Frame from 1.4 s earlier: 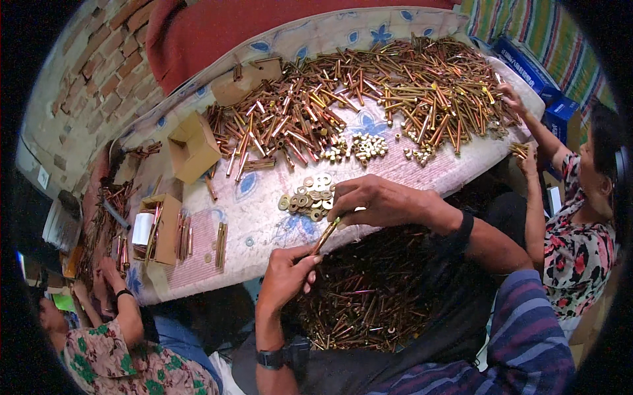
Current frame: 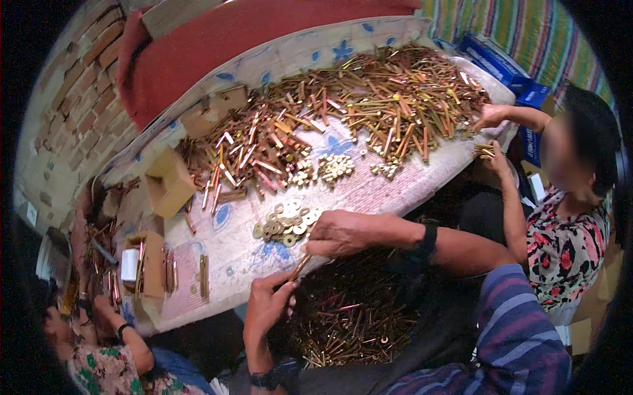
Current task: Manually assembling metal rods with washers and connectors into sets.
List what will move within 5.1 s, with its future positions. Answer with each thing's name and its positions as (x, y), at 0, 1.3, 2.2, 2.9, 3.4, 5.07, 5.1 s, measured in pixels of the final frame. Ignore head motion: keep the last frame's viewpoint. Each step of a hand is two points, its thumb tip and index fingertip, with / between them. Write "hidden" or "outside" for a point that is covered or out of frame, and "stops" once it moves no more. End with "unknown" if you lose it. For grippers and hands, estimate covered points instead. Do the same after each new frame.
brass bolt with sleeve and nut: (300, 267) (302, 265) (304, 264) (311, 261) (309, 266) hidden hidden
left hand: (292, 282)/(298, 278) (298, 279)/(304, 276) (305, 282)/(306, 274) (308, 280)/(308, 276) (309, 284)/(305, 280) (294, 270)/(282, 248) (296, 270)/(285, 248)
right hand: (309, 256)/(327, 243) (307, 247)/(328, 245) (302, 243)/(333, 244) (305, 240)/(342, 242) (306, 249)/(339, 250) (317, 249)/(316, 241) (316, 255)/(314, 246)

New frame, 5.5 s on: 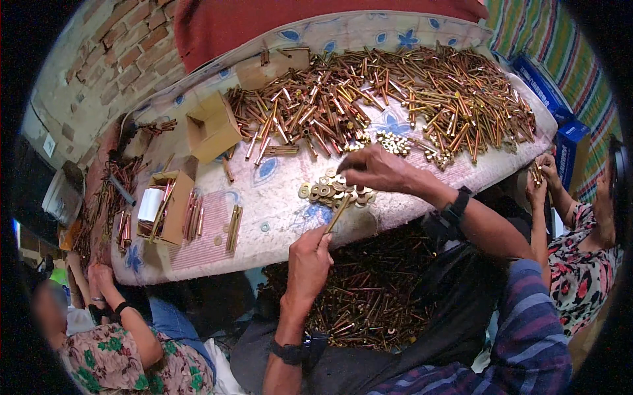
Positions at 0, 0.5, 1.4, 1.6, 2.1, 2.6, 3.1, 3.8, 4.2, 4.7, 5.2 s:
long brass bolt: (336, 215) (325, 208) (326, 209) (327, 209) (340, 217) (338, 217) (334, 211) (337, 210) (337, 215) (335, 216) (336, 209)
copper-colored sleeve tube: hidden (337, 145) (350, 171) (351, 173) (364, 186) (365, 179) (370, 177) hidden hidden (381, 169) (374, 174)
flat brass washer: hidden hidden hidden hidden hidden hidden hidden (351, 183) (347, 193) (343, 201) (330, 226)
right hand: (348, 177)/(343, 173) (343, 152)/(349, 150) (372, 157)/(373, 162) (371, 158)/(373, 164) (376, 168)/(379, 174) (378, 157)/(384, 167) (367, 164)/(369, 156) (353, 184)/(355, 186) (353, 187)/(347, 191) (350, 201)/(345, 202) (390, 170)/(393, 167)

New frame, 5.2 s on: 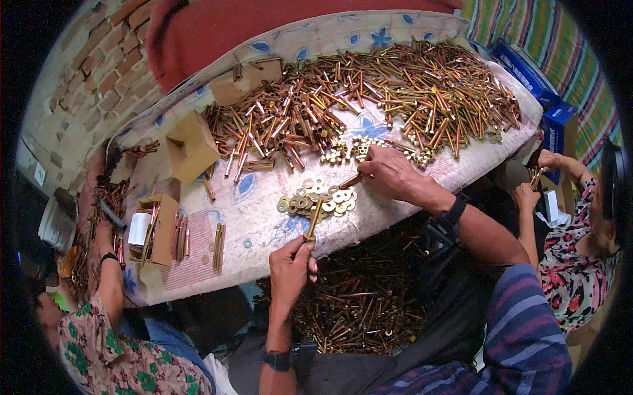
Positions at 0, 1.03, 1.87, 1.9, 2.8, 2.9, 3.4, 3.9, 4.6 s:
copper-colored sleeve tube: (350, 182) (331, 182) (336, 203) (335, 206) (317, 229) (316, 229) (314, 229) (305, 216) (306, 227)
small brass cone nut: hidden hidden hidden hidden hidden hidden (361, 166) (332, 177) (323, 207)
left hand: (309, 243)/(317, 241) (305, 243)/(313, 239) (308, 246)/(314, 241) (309, 246)/(314, 241) (316, 244)/(320, 238) (316, 244)/(319, 241) (315, 245)/(318, 241) (304, 233)/(308, 229) (300, 243)/(305, 235)
right hand: (367, 176)/(371, 172) (346, 166)/(351, 173) (342, 181)/(357, 190) (340, 185)/(356, 194) (365, 169)/(374, 163) (363, 169)/(370, 162) (365, 168)/(372, 166) (338, 179)/(332, 175) (336, 209)/(323, 199)

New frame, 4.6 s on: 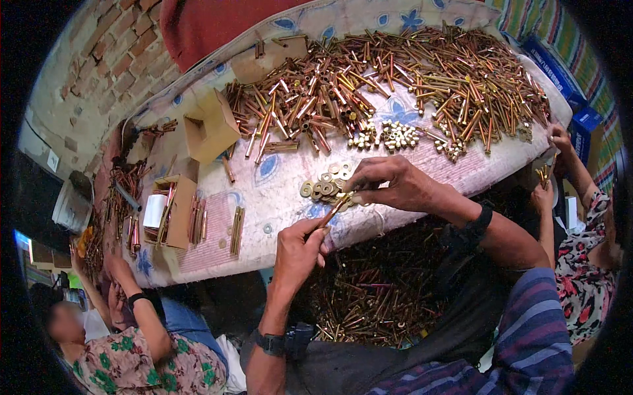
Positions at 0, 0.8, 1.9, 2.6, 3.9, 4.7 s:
long brass bolt: (332, 212) (336, 225) (343, 225) (343, 230) hidden hidden
copper-colored sleeve tube: (329, 215) (336, 225) (343, 225) (343, 230) hidden hidden
small brass cone nut: (349, 196) (352, 214) (358, 213) (357, 221) hidden hidden
long brass bolt: hidden hidden hidden hidden (418, 84) (420, 128)
left hand: (322, 230)/(328, 223) (327, 239)/(332, 233) (334, 240)/(339, 233) (336, 242)/(342, 235) (377, 271)/(374, 256) (362, 247)/(356, 233)
right hand: (362, 199)/(349, 188) (358, 215)/(370, 204) (361, 211)/(379, 208) (364, 214)/(382, 210) (422, 106)/(425, 105) (424, 135)/(420, 136)

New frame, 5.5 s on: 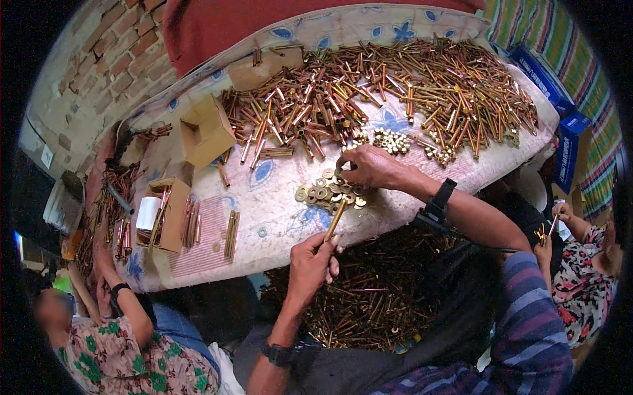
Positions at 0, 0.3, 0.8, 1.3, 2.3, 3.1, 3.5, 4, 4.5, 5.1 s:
flat brass washer: (339, 173) (344, 172) (343, 191) (335, 202) (331, 227) (321, 237) (321, 235) (321, 239) (328, 241) hidden
copper-colored sleeve tube: hidden hidden hidden hidden hidden (356, 109) (352, 156) (347, 185) (350, 214) (337, 224)
right hand: (345, 176)/(344, 165) (346, 171)/(357, 164) (350, 187)/(342, 188) (341, 199)/(335, 203) (340, 228)/(337, 223) (363, 117)/(366, 114) (369, 154)/(366, 154) (363, 169)/(366, 175) (362, 191)/(376, 193) (360, 157)/(367, 159)

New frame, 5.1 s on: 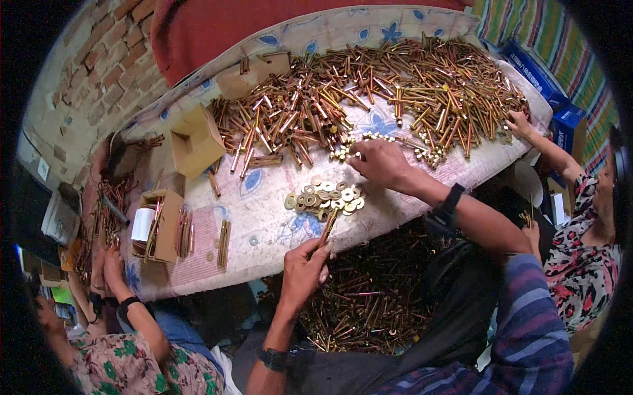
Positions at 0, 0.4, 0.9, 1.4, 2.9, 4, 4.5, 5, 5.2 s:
small brass cone nut: hidden (350, 160) (337, 207) (341, 218) (341, 227) hidden hidden hidden hidden
long brass bolt: hidden hidden hidden hidden hidden hidden (344, 118) (318, 230) (309, 238)
left hand: (328, 247)/(332, 248) (327, 245)/(330, 248) (324, 247)/(328, 250) (320, 250)/(326, 247) (332, 254)/(334, 253) (367, 278)/(359, 262) (350, 263)/(344, 255) (329, 237)/(341, 243) (315, 238)/(329, 249)
right hand: (348, 163)/(356, 163) (347, 164)/(359, 160) (347, 210)/(343, 200) (350, 219)/(349, 207) (340, 223)/(362, 218) (348, 128)/(358, 128) (353, 126)/(367, 134) (348, 244)/(350, 233) (344, 261)/(345, 251)

